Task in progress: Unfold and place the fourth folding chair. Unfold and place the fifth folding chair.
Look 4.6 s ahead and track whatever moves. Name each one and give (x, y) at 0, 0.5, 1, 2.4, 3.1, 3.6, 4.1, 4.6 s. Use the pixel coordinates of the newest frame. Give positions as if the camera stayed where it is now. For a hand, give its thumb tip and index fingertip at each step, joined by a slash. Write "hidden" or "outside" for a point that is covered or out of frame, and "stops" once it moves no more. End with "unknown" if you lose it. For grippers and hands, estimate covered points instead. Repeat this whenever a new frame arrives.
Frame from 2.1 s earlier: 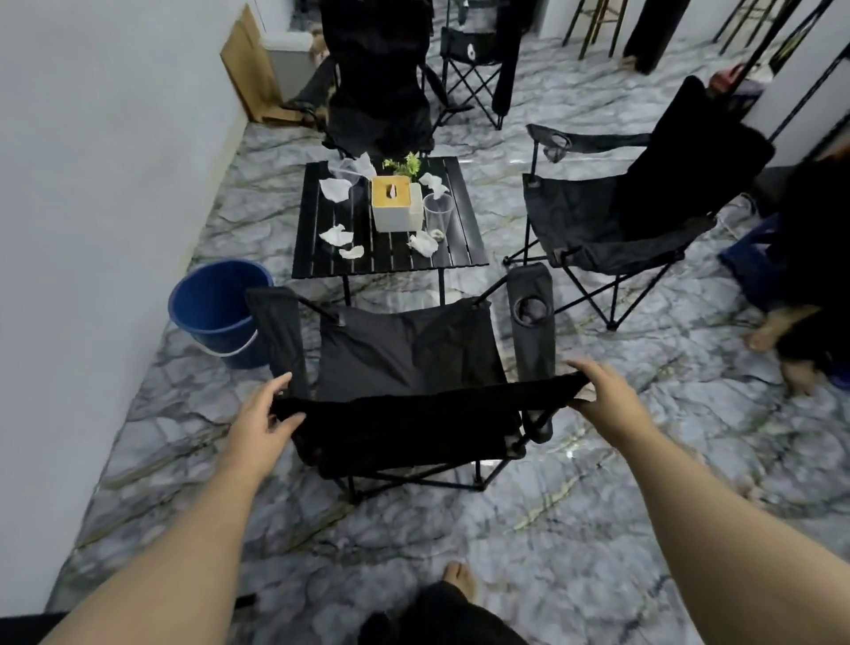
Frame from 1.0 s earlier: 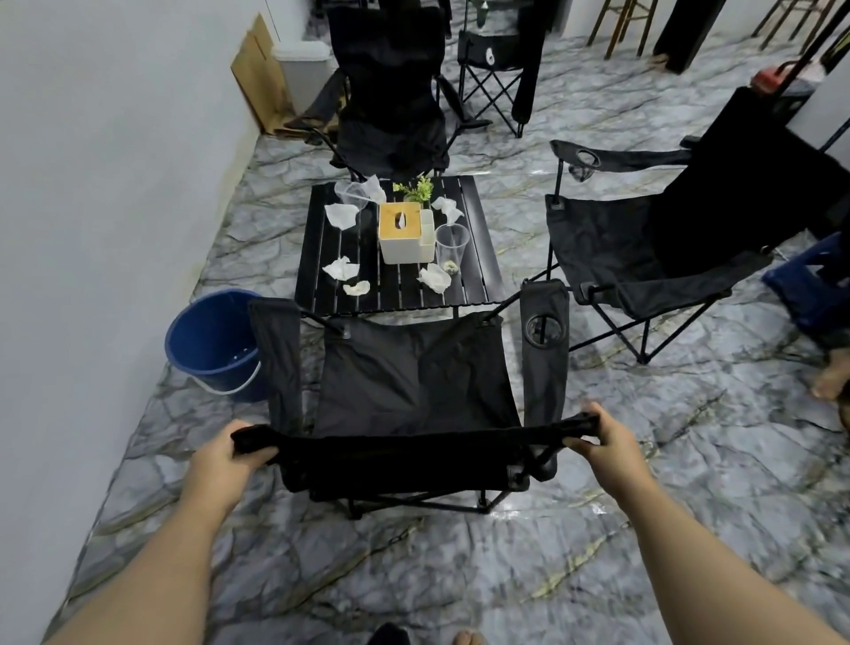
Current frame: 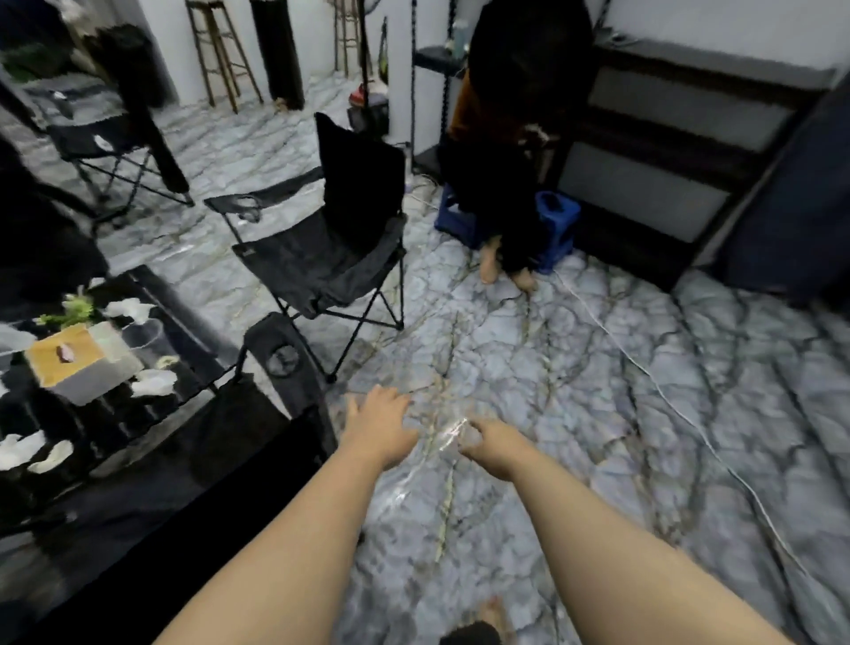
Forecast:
black folding chair: (325, 239) (325, 239) (325, 239) (340, 235) (338, 238) (329, 242) (306, 251) (296, 253)
left hand: (419, 423)/(412, 395) (546, 356)/(531, 335) (519, 258)/(504, 248) (364, 124)/(340, 124) (405, 154)/(396, 158) (395, 161)/(391, 158) (363, 168)/(361, 165) (355, 173)/(353, 168)
right hand: (457, 442)/(468, 417) (582, 365)/(581, 347) (550, 257)/(546, 247) (363, 116)/(339, 109) (336, 121)/(331, 128) (319, 129)/(323, 127) (294, 134)/(290, 128) (285, 135)/(282, 131)

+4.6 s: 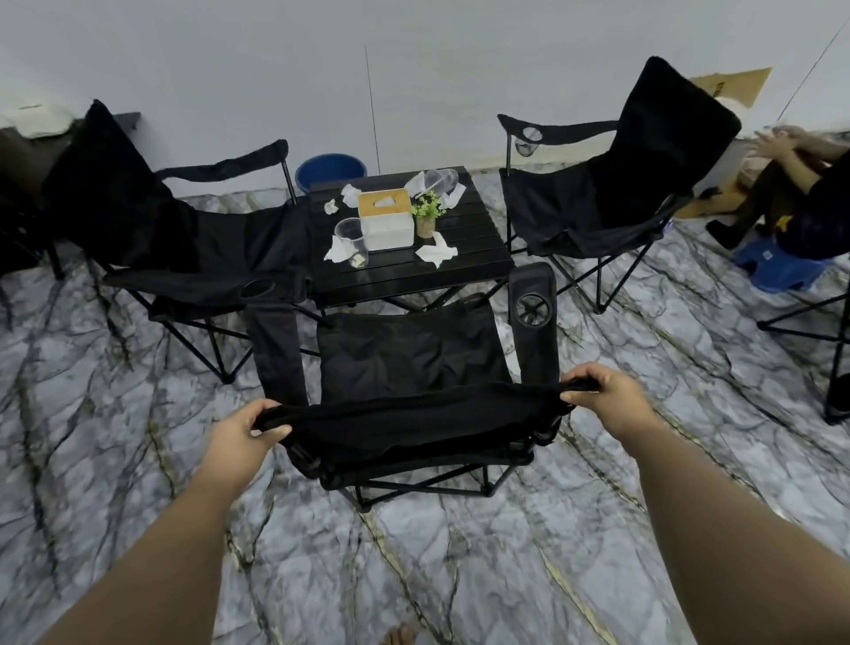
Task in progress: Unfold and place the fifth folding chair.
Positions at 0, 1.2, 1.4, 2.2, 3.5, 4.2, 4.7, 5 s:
black folding chair: (414, 392) (494, 345) stops
black folding chair: (611, 180) (611, 180) (611, 180) (611, 180) (596, 185) (573, 201) (564, 208) (560, 212)
left hand: (285, 430)/(288, 428) (848, 452)/(816, 423) (836, 397)/(802, 369) (831, 152)/(817, 139) (739, 83)/(703, 93) (705, 130)/(706, 119) (707, 138)/(706, 133) (705, 133)/(706, 133)
right hand: (565, 399)/(565, 389) outside outside outside (672, 62)/(655, 63) (636, 70)/(644, 60) (633, 73)/(640, 64) (639, 77)/(640, 73)

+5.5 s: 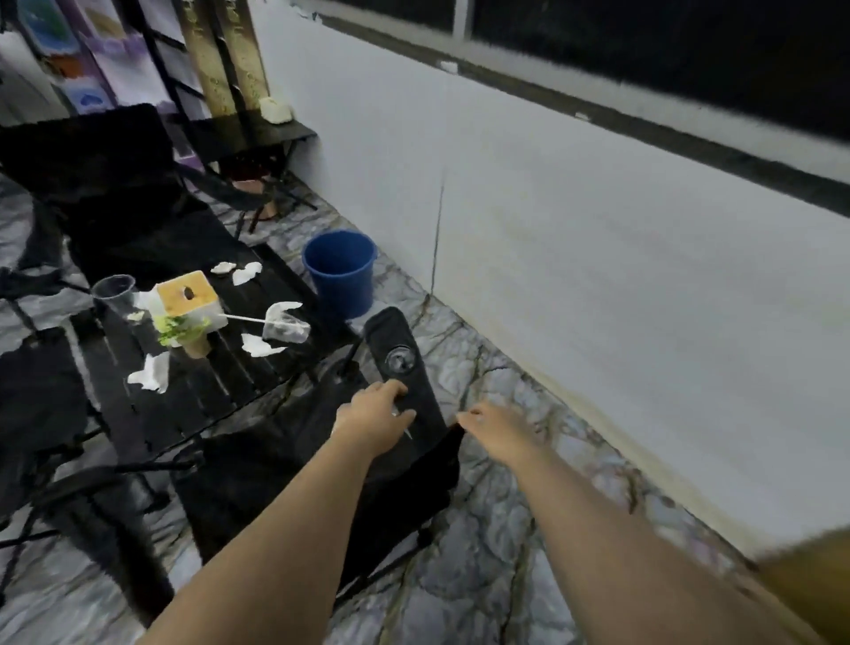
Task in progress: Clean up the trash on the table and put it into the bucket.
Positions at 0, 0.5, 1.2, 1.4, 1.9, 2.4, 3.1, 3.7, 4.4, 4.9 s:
small crumpled tissue: (223, 267) (223, 267) (223, 267) (223, 267) (223, 267) (223, 267) (227, 272) (238, 260) (357, 267) (358, 274)
crumpled white tissue: (247, 273) (247, 273) (247, 273) (247, 273) (247, 273) (247, 273) (255, 276) (257, 276) (350, 280) (349, 290)
left hand: (416, 409)/(406, 388) (543, 375)/(532, 347) (482, 281)/(459, 269) (446, 256)/(424, 246) (381, 233)/(353, 230) (324, 233)/(298, 239) (259, 261)/(238, 269) (261, 258)/(253, 258) (346, 258)/(342, 263) (326, 233)/(317, 232)
right hand: (458, 411)/(469, 418) (571, 392)/(579, 361) (512, 270)/(504, 257) (474, 243)/(466, 235) (398, 213)/(382, 209) (333, 217)/(313, 218) (243, 256)/(225, 260) (258, 241)/(243, 242) (359, 250)/(353, 252) (339, 228)/(328, 227)

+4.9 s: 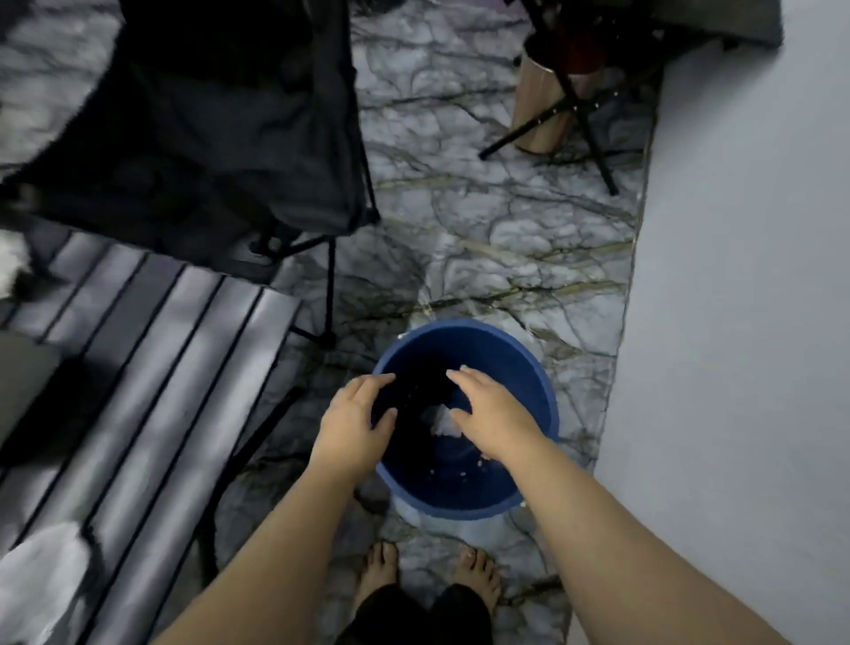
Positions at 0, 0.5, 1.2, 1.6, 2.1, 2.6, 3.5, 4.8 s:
clear plastic cup with straw: outside outside outside outside (363, 397) (447, 410) hidden hidden
crumpled white tissue: (42, 579) (42, 579) (19, 588) (96, 487) (444, 393) (479, 427) hidden hidden
left hand: (394, 405)/(391, 370) outside outside outside (386, 431)/(336, 366) (449, 422)/(410, 369) outside outside
right hand: (453, 405)/(447, 364) (57, 598)/(16, 538) (31, 598)/outside (113, 495)/(86, 481) (468, 407)/(453, 390) (480, 440)/(490, 398) (84, 545)/(71, 471) outside

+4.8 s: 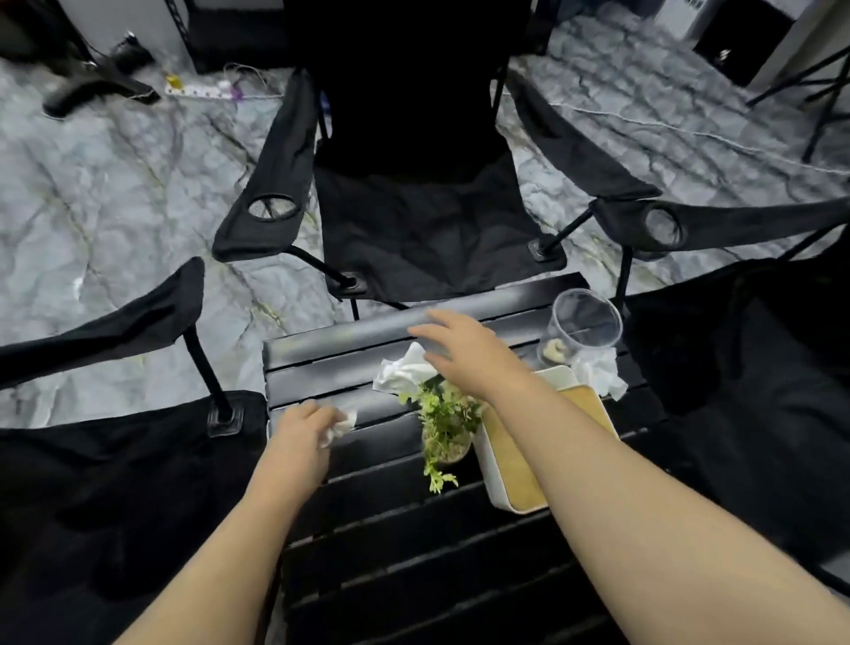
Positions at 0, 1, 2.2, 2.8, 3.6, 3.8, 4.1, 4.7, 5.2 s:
clear plastic cup: (580, 328) (580, 328) (580, 328) (580, 328) (580, 328) (580, 328) (564, 310) (747, 402) outside
crumpled white tissue: (339, 426) (436, 411) outside hidden hidden hidden hidden hidden hidden
crumpled white tissue: (402, 371) (526, 370) outside hidden hidden hidden hidden hidden hidden
crumpled white tissue: (600, 374) (600, 374) (600, 374) (600, 374) (600, 374) (600, 374) (586, 366) (821, 474) outside
left hand: (317, 442)/(340, 427) (411, 426)/(437, 404) outside outside (583, 361)/(563, 315) (617, 349)/(592, 310) (576, 335)/(547, 336) (779, 444)/(744, 405) outside
right hand: (428, 349)/(410, 326) (547, 405)/(519, 356) outside outside (654, 411)/(657, 366) (620, 388)/(613, 351) (605, 383)/(585, 359) (826, 546)/(822, 508) outside

